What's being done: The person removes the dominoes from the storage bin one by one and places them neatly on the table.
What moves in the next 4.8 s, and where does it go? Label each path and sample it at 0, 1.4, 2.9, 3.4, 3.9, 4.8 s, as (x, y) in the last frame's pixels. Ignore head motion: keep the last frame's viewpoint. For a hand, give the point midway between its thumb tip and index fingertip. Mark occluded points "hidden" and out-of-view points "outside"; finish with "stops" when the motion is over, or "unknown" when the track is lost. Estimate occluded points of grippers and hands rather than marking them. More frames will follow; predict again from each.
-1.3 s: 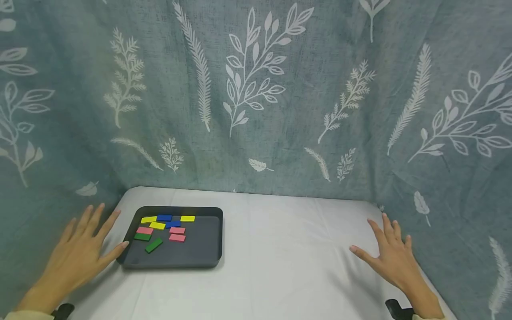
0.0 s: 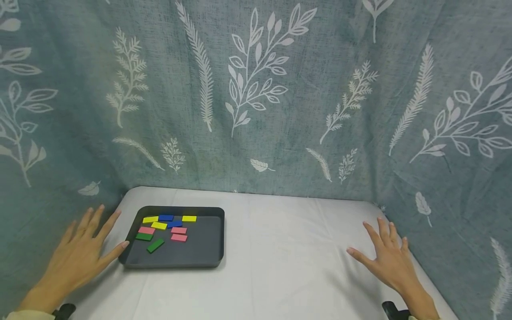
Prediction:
left hand: (134, 224) (145, 231) (144, 235) stops
right hand: (359, 232) (312, 231) (251, 214) (228, 217) (210, 222) (194, 236)

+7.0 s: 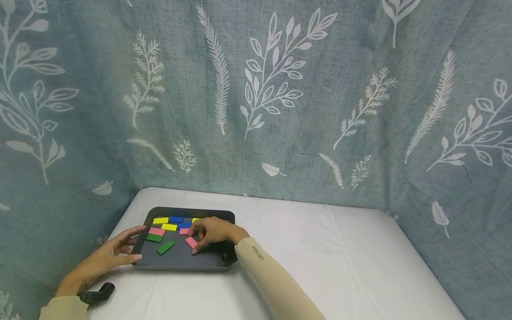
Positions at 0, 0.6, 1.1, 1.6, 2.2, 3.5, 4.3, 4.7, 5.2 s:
pink domino: (192, 243) (192, 242) (196, 232) (208, 225) (234, 218) (270, 220) stops
right hand: (200, 241) (202, 241) (207, 230) (217, 224) (242, 219) (277, 219) stops

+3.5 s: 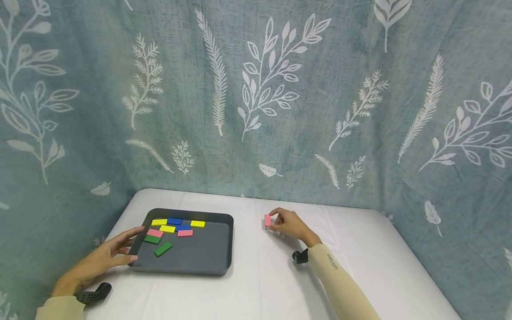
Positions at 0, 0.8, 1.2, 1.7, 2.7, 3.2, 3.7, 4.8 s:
right hand: (274, 219) (275, 218) (274, 218) (274, 218) (257, 208) (242, 205) (225, 206) (198, 213)

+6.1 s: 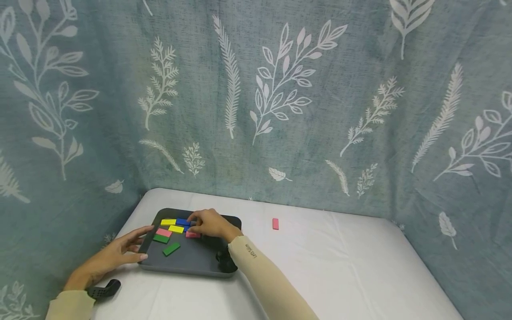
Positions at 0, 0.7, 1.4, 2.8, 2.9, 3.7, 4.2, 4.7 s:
blue domino: (187, 228) (191, 228) (191, 232) (193, 236) (193, 235) (213, 225) (235, 219) (255, 218)
right hand: (196, 224) (203, 226) (202, 227) (202, 233) (202, 233) (220, 223) (241, 219) (261, 218)

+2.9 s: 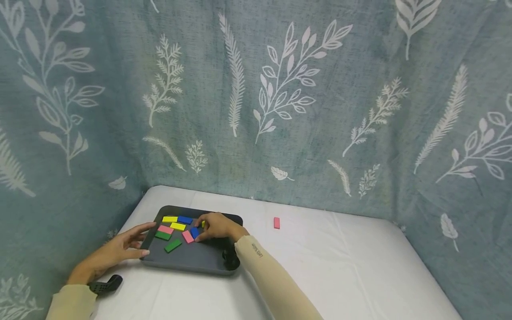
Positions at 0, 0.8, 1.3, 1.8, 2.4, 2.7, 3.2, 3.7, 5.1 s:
blue domino: (195, 233) (215, 223) (237, 217) (257, 217) (277, 219) (284, 221) (289, 223) stops
right hand: (204, 231) (222, 221) (243, 217) (263, 217) (282, 218) (289, 220) (294, 222) (293, 222) (288, 216)

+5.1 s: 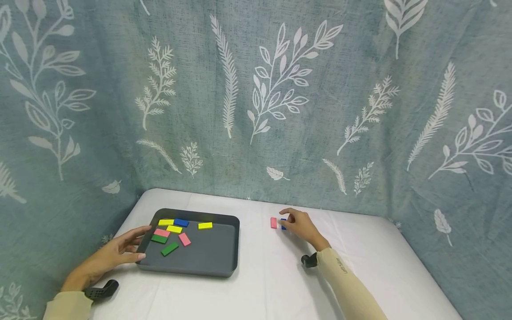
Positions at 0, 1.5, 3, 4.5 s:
right hand: (284, 216) (235, 211) (195, 232) (196, 232)

